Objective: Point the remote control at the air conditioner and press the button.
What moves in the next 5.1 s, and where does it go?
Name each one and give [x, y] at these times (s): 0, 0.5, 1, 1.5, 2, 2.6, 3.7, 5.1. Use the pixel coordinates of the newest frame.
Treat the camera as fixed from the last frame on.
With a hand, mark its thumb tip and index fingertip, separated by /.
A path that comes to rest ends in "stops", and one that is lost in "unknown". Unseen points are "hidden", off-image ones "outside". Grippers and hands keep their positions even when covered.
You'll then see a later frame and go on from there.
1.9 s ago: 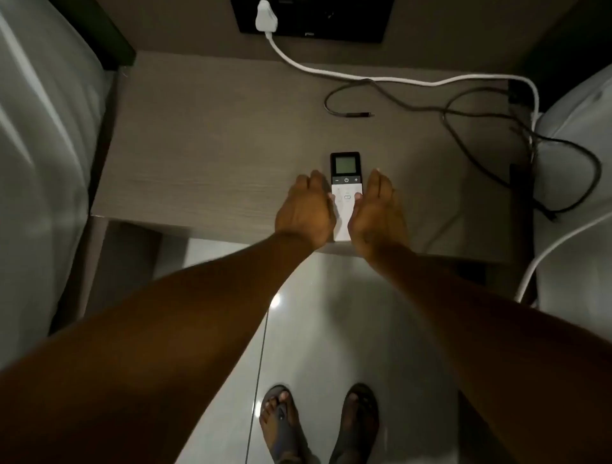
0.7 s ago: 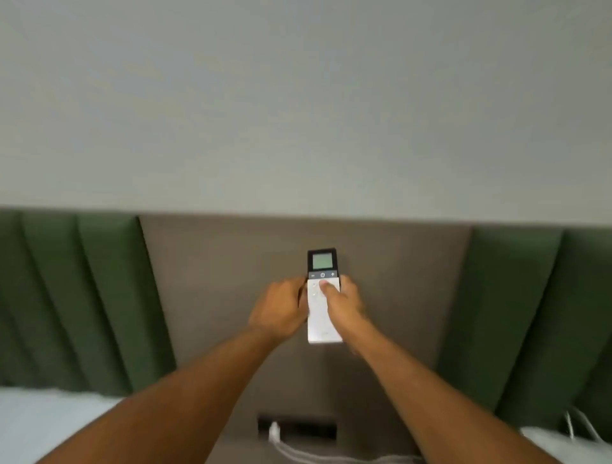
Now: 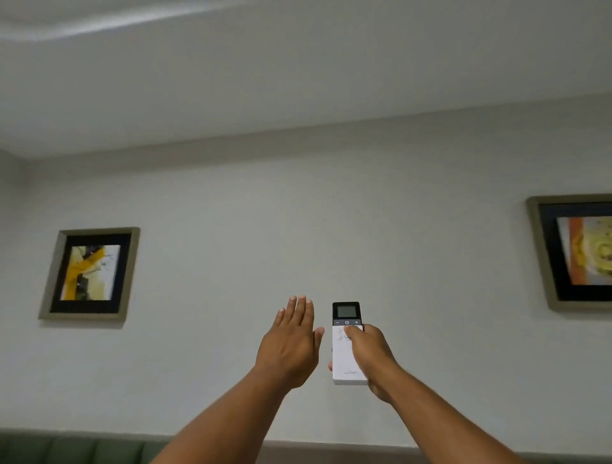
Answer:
white air conditioner remote with black display: [349, 342] outside hidden hidden hidden hidden hidden hidden
left hand: [314, 326]/[302, 297] outside unknown
right hand: [343, 330]/[336, 333] outside unknown

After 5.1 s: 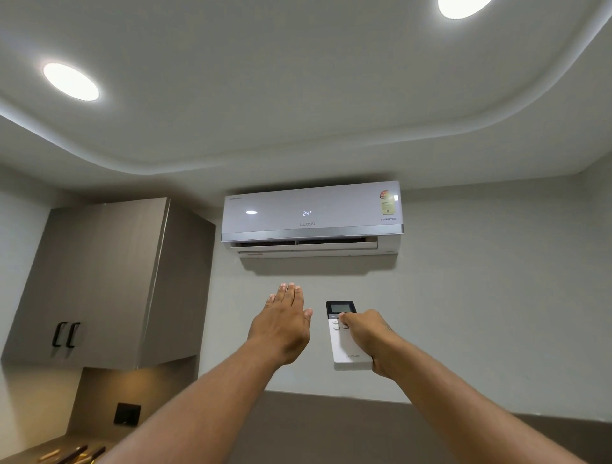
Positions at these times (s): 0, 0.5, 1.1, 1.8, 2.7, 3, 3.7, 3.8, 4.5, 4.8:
white air conditioner remote with black display: [347, 332] [347, 330] [345, 328] [341, 327] [344, 321] stops
right hand: [345, 322]/[340, 328] [344, 318]/[339, 325] [344, 320]/[338, 325] [342, 318]/[337, 323] [344, 313]/[338, 318] stops

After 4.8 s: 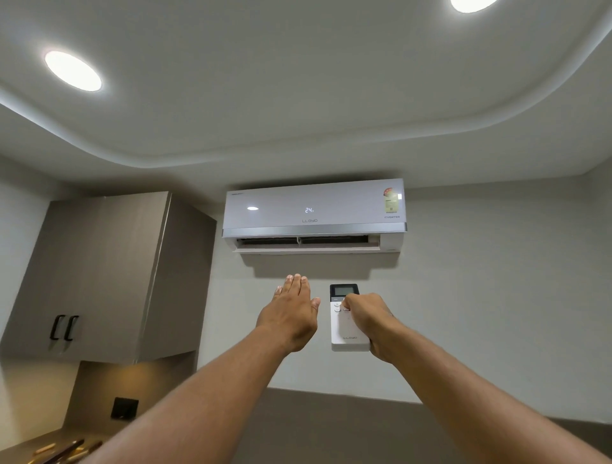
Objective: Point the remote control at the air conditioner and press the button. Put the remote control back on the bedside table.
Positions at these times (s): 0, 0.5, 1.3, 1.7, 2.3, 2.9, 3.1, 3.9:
white air conditioner remote with black display: [348, 315] [480, 350] hidden hidden hidden hidden hidden hidden
left hand: [314, 297]/[303, 275] [446, 327]/[427, 304] unknown
right hand: [349, 308]/[343, 311] [489, 342]/[481, 345] unknown

